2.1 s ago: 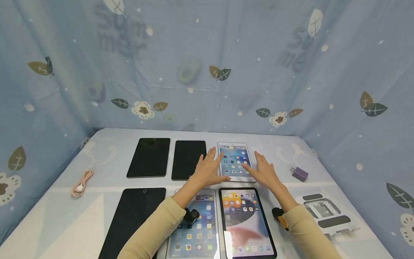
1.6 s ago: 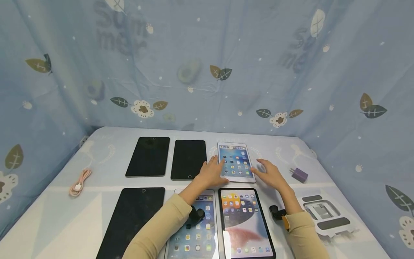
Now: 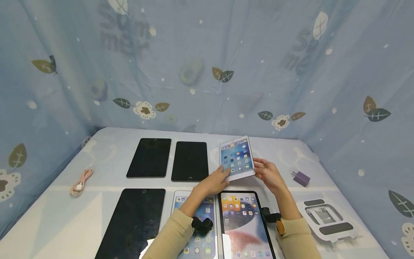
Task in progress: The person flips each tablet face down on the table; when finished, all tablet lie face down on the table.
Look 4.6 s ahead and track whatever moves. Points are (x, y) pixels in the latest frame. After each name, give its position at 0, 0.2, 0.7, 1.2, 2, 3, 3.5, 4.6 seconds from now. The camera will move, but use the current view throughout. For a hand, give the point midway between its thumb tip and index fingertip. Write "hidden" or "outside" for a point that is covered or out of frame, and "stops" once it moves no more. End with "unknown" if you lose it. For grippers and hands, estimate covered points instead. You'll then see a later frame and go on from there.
small white tablet with gold back: (237, 158) (239, 158) (240, 156) (241, 156) (231, 157) (226, 158) (231, 160) (233, 164)
left hand: (227, 175) (230, 176) (234, 176) (237, 176) (229, 161) (221, 167) (222, 174) (220, 183)
right hand: (252, 163) (254, 161) (251, 159) (249, 158) (230, 170) (229, 181) (234, 186) (236, 189)

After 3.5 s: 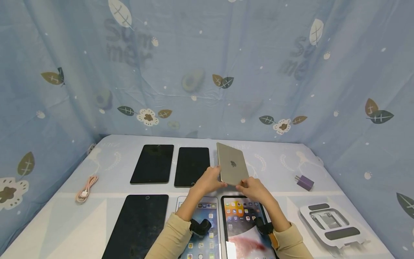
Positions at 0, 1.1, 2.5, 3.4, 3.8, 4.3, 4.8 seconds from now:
small black tablet with gray back: (193, 166) (193, 166) (193, 166) (192, 167) (193, 163) (200, 159) (204, 158)
left hand: (224, 178) (223, 187) (181, 180) (182, 181) (184, 179) (194, 178) (200, 178)
right hand: (236, 190) (239, 193) (200, 177) (203, 176) (206, 169) (209, 162) (205, 161)

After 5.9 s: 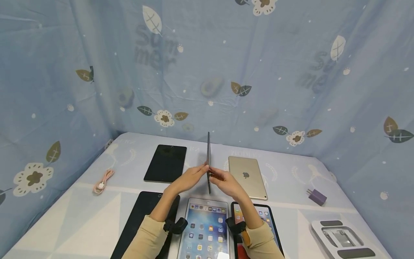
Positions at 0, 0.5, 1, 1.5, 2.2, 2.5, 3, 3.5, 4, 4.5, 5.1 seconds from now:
small black tablet with gray back: (209, 161) (205, 161) (203, 162) (209, 165) (209, 167) (209, 169) stops
left hand: (206, 165) (199, 160) (194, 167) (196, 174) (192, 178) (197, 178) (191, 173) (159, 171) (156, 173) (159, 176) (160, 174)
right hand: (208, 172) (205, 178) (205, 181) (211, 184) (210, 188) (209, 190) (202, 186) (178, 182) (171, 184) (173, 179) (180, 172)

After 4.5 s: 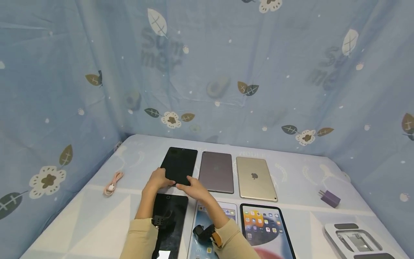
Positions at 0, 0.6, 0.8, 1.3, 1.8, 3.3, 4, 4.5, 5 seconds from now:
left hand: (166, 177) (168, 175) (171, 172) (179, 174) (184, 169) (164, 159) (160, 172) (158, 177) (158, 187)
right hand: (180, 181) (188, 173) (189, 169) (188, 166) (185, 166) (178, 181) (179, 184) (179, 185) (182, 197)

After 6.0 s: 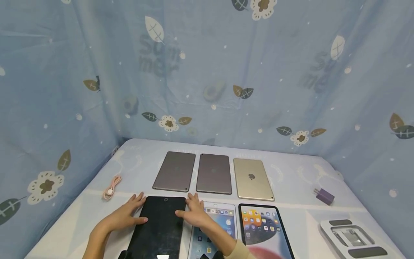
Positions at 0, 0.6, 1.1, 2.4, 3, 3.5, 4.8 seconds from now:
large black tablet with gray back: (157, 230) (157, 229) (163, 226) (171, 223) (164, 223) (163, 224) (159, 226)
right hand: (178, 207) (177, 198) (181, 190) (181, 183) (174, 189) (171, 193) (170, 212)

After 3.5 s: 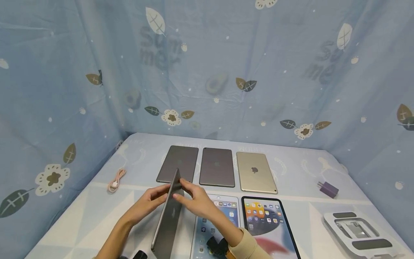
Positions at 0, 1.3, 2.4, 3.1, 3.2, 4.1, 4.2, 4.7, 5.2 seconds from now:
left hand: (169, 189) (149, 192) (149, 201) (152, 199) (153, 199) (203, 206) (202, 209) (198, 216) (199, 215)
right hand: (175, 186) (173, 204) (178, 215) (174, 219) (173, 219) (223, 200) (227, 204) (230, 211) (232, 210)

